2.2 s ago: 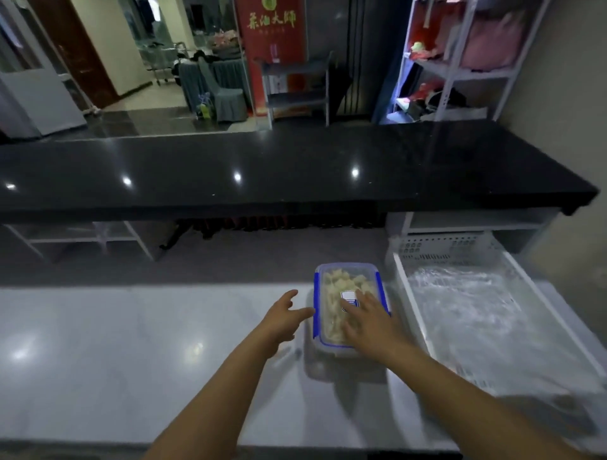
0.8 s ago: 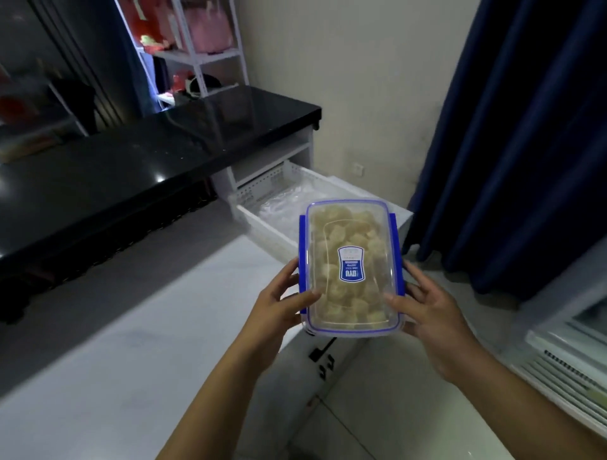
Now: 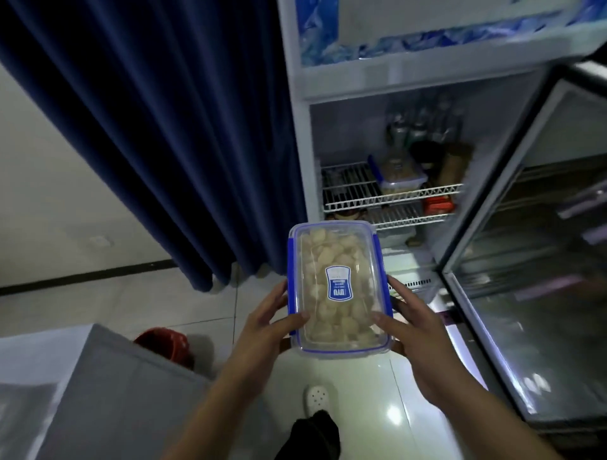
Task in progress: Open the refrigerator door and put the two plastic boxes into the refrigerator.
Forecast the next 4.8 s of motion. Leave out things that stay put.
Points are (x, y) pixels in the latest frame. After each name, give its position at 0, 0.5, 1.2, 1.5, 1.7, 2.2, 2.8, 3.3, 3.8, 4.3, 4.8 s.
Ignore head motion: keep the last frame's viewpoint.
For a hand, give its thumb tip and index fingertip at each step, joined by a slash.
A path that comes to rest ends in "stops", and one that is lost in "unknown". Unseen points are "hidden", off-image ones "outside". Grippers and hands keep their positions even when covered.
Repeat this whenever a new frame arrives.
clear plastic box with blue clips, holding pale round food: (338, 286) (357, 214) (366, 198) (363, 191) (360, 190) (350, 177) stops
glass refrigerator door: (541, 261) (541, 261) (541, 261) (541, 261) (541, 261) (541, 261) (541, 261) (541, 261) (541, 261) (587, 280) (552, 278)
left hand: (309, 311)/(298, 273) (332, 215)/(328, 197) (358, 194)/(344, 190) (378, 193)/(361, 178) (368, 209)/(372, 184) (350, 198)/(361, 173) (363, 206)/(361, 175) (372, 212)/(366, 179) (412, 233)/(410, 191) outside outside
right hand: (370, 312)/(382, 272) (377, 219)/(390, 198) (391, 198)/(390, 181) (387, 192)/(385, 178) (385, 189)/(384, 175) (399, 193)/(397, 174) (400, 201)/(396, 177) (399, 203)/(397, 177) (450, 217)/(471, 189) outside outside

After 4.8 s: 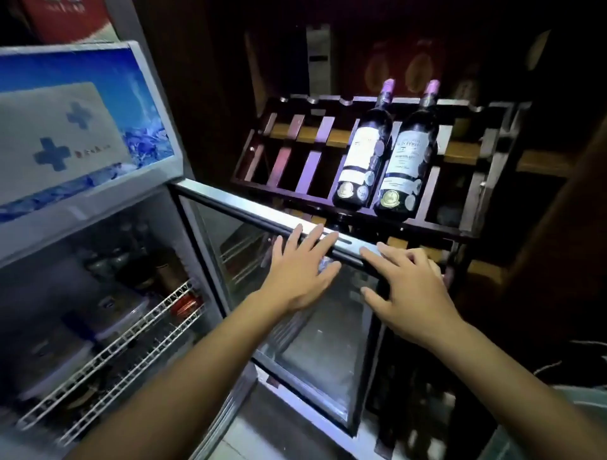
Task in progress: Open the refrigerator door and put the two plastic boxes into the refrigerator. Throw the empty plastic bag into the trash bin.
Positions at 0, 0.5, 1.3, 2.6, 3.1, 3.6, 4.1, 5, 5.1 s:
glass refrigerator door: (289, 308) (220, 377) (37, 372) hidden hidden hidden hidden hidden hidden
left hand: (337, 259)/(336, 226) (207, 332)/(220, 305) outside unknown
right hand: (360, 287)/(361, 245) (258, 388)/(228, 370) (6, 373)/outside outside unknown

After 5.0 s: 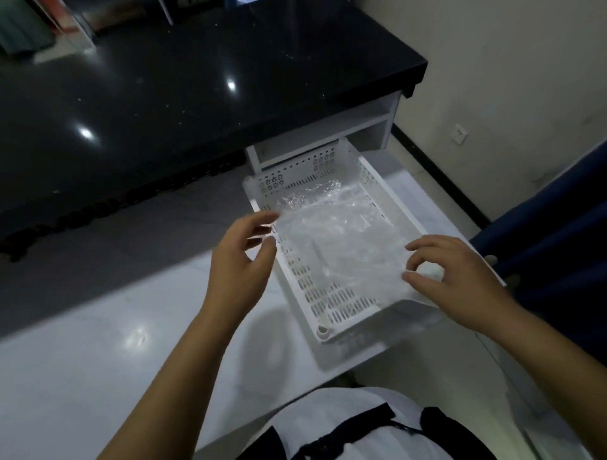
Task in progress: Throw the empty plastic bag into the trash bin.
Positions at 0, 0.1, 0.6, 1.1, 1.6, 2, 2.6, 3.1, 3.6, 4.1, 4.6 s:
empty clear plastic bag: (346, 242) (351, 243) (374, 262) (437, 208) (333, 238) (351, 247) (346, 248) (325, 232) (327, 193) (329, 219) (331, 214)
left hand: (272, 235)/(279, 210) (297, 275)/(296, 228) (312, 256)/(320, 249) (336, 293)/(347, 282) (280, 239)/(295, 231) (328, 236)/(332, 228) (310, 179)/(314, 177) (282, 187)/(285, 186) (266, 174)/(268, 161) (302, 198)/(300, 174) (307, 200)/(313, 187)
right hand: (400, 277)/(405, 276) (410, 285)/(414, 286) (469, 297)/(464, 293) (565, 107)/(550, 110) (326, 305)/(326, 307) (368, 278)/(366, 247) (398, 251)/(416, 229) (348, 219)/(367, 224) (370, 168)/(371, 173) (311, 221)/(317, 186) (311, 225)/(317, 198)

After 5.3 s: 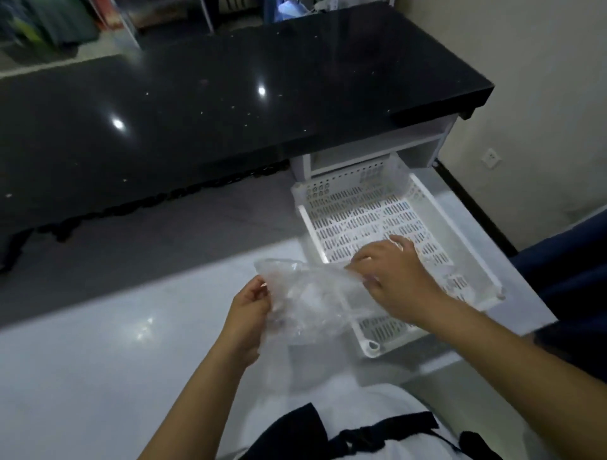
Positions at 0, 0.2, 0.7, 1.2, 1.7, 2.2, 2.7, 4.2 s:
empty clear plastic bag: (318, 299) (309, 327) (304, 350) (292, 433) outside outside outside (432, 253)
left hand: (284, 299)/(290, 279) (270, 323)/(281, 309) (282, 347)/(277, 336) (299, 409)/(277, 382) (463, 432)/(506, 434) outside outside (442, 265)/(432, 263)
right hand: (364, 276)/(348, 271) (362, 336)/(341, 323) (329, 375)/(328, 287) (301, 439)/(307, 354) (602, 458)/(585, 430) outside outside (505, 284)/(497, 278)

